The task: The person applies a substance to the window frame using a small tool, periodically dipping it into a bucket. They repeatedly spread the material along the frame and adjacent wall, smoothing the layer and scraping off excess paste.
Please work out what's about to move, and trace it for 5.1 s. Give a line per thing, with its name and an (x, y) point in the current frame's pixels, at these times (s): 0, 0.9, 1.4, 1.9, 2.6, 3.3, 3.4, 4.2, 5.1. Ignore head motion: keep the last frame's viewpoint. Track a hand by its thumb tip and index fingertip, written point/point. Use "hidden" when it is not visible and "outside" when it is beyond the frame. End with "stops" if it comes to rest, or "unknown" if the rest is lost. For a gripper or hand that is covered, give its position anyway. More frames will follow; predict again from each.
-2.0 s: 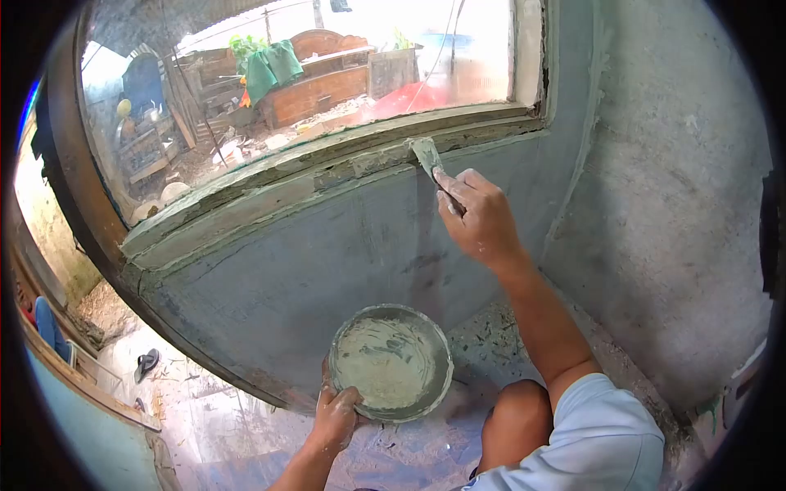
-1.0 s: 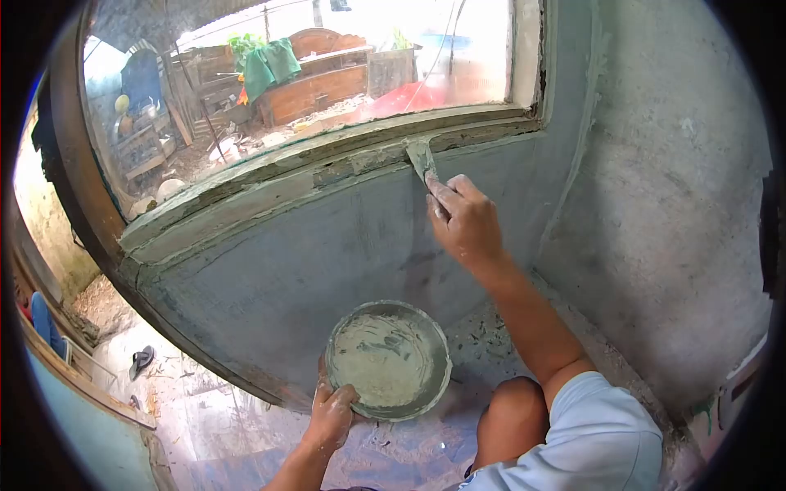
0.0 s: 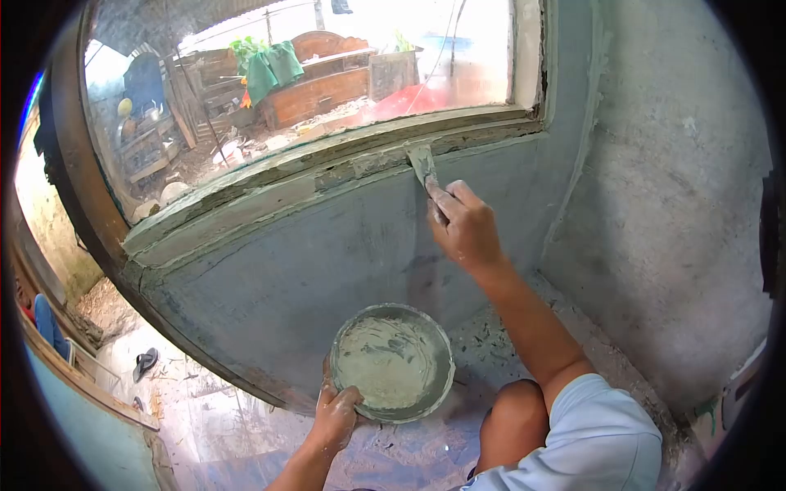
small putty knife: (429, 178) (426, 170) (438, 179) (434, 176) (433, 173) (444, 178) (438, 175) (424, 162) (425, 176)
right hand: (433, 206)/(428, 183) (426, 196)/(424, 174) (439, 204)/(438, 181) (442, 205)/(438, 183) (438, 198)/(433, 178) (447, 202)/(445, 179) (443, 203)/(441, 179) (427, 188)/(425, 166) (430, 201)/(427, 179)

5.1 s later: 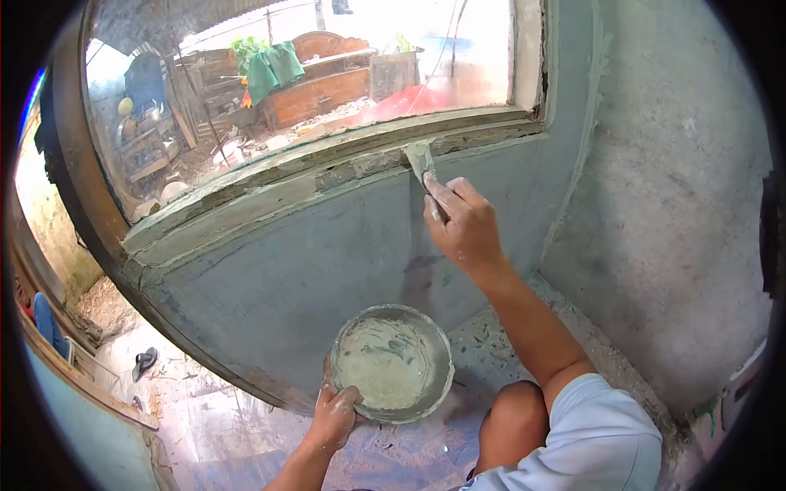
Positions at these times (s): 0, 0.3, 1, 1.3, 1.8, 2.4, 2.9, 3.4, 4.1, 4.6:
small putty knife: (426, 176) (436, 172) (445, 162) (383, 171) (392, 159) (389, 163) (401, 156) (316, 165) (337, 155) (435, 167)
right hand: (431, 201)/(428, 179) (439, 199)/(436, 176) (462, 186)/(455, 162) (421, 173)/(397, 159) (420, 163)/(398, 152) (413, 170)/(390, 157) (433, 156)/(406, 148) (322, 127)/(331, 140) (367, 150)/(351, 145) (469, 168)/(450, 158)

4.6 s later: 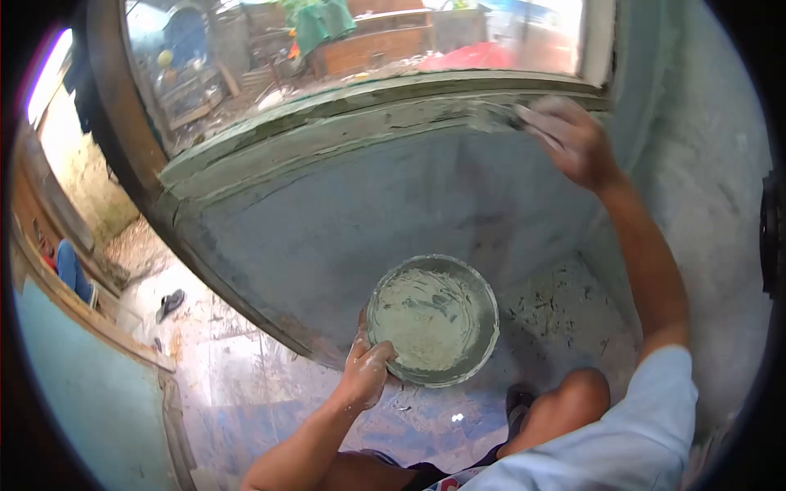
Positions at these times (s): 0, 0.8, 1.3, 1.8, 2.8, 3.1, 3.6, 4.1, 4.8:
small putty knife: (506, 119) (465, 312) (471, 283) (471, 298) (441, 99) (424, 99) (387, 93) (467, 77) (415, 102)
round metal bowl of paste: (432, 320) (456, 311) (439, 308) (431, 307) (447, 304) stops
left hand: (393, 353)/(381, 302) (438, 336)/(423, 294) (419, 331)/(404, 303) (405, 338)/(384, 306) (405, 325)/(410, 290) (405, 326)/(405, 286) (406, 327)/(409, 287) (408, 328)/(408, 292) (408, 327)/(405, 292)
right hand: (541, 126)/(523, 111) (479, 322)/(476, 317) (481, 293)/(477, 294) (501, 306)/(493, 302) (469, 107)/(451, 93) (459, 98)/(431, 81) (411, 61)/(390, 80) (480, 47)/(477, 63) (443, 111)/(421, 95)

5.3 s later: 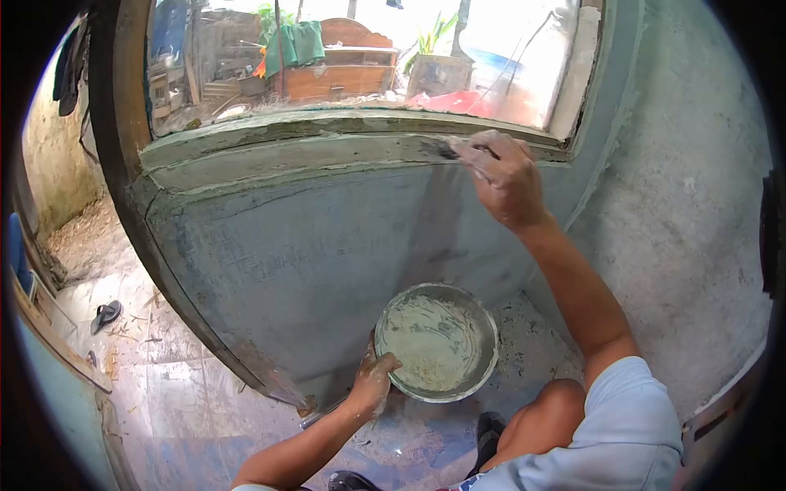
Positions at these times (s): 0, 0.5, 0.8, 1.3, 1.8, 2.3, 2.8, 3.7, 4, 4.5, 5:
small putty knife: (445, 149) (460, 151) (427, 150) (428, 147) (437, 120) (430, 148) (460, 150) (467, 152) (409, 151) (419, 152) (475, 152)
right hand: (471, 162)/(453, 142) (484, 166)/(468, 144) (457, 166)/(443, 144) (460, 157)/(445, 139) (455, 136)/(446, 115) (453, 163)/(442, 144) (480, 165)/(469, 142) (492, 169)/(472, 148) (446, 166)/(420, 144) (455, 167)/(434, 148) (501, 169)/(484, 150)

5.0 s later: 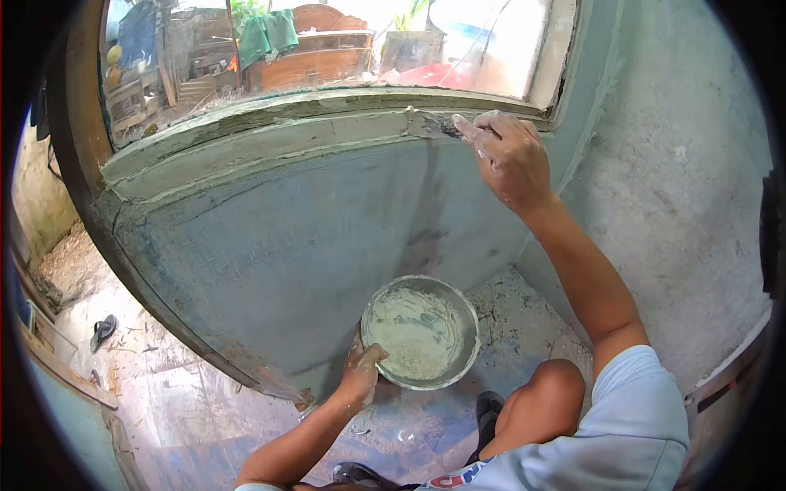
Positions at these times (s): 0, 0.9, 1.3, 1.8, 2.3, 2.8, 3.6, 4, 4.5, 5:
small putty knife: (447, 125) (437, 118) (430, 119) (418, 116) (448, 117) (474, 109) (458, 102) (457, 123) (428, 121) (469, 122)
left hand: (382, 356)/(373, 321) (381, 354)/(376, 328) (385, 358)/(384, 333) (379, 357)/(381, 334) (380, 354)/(380, 331) (380, 358)/(372, 325) (389, 355)/(383, 321) (394, 356)/(385, 321) (394, 355)/(394, 325) (391, 356)/(384, 318)
right hand: (478, 141)/(457, 122) (481, 134)/(462, 119) (475, 130)/(456, 119) (460, 128)/(450, 125) (468, 145)/(471, 150) (504, 121)/(488, 108) (493, 77)/(472, 84) (484, 145)/(472, 125) (459, 139)/(445, 127) (492, 137)/(480, 125)

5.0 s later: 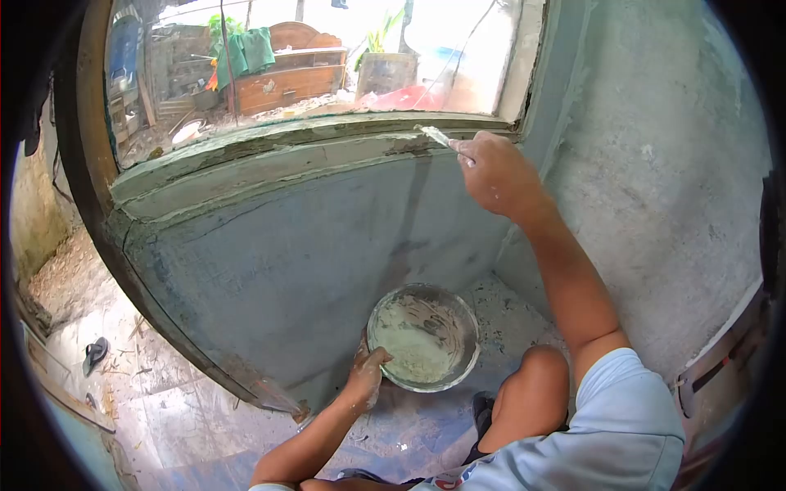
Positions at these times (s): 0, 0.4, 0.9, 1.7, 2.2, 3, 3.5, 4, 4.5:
small putty knife: (446, 142) (440, 148) (434, 142) (447, 143) (486, 135) (465, 154) (496, 146) (428, 145) (425, 147)
right hand: (466, 155)/(456, 144) (456, 166)/(447, 156) (432, 175)/(439, 153) (443, 169)/(448, 149) (494, 147)/(491, 129) (473, 170)/(467, 156) (495, 162)/(502, 145) (447, 157)/(434, 137) (448, 159)/(433, 140)

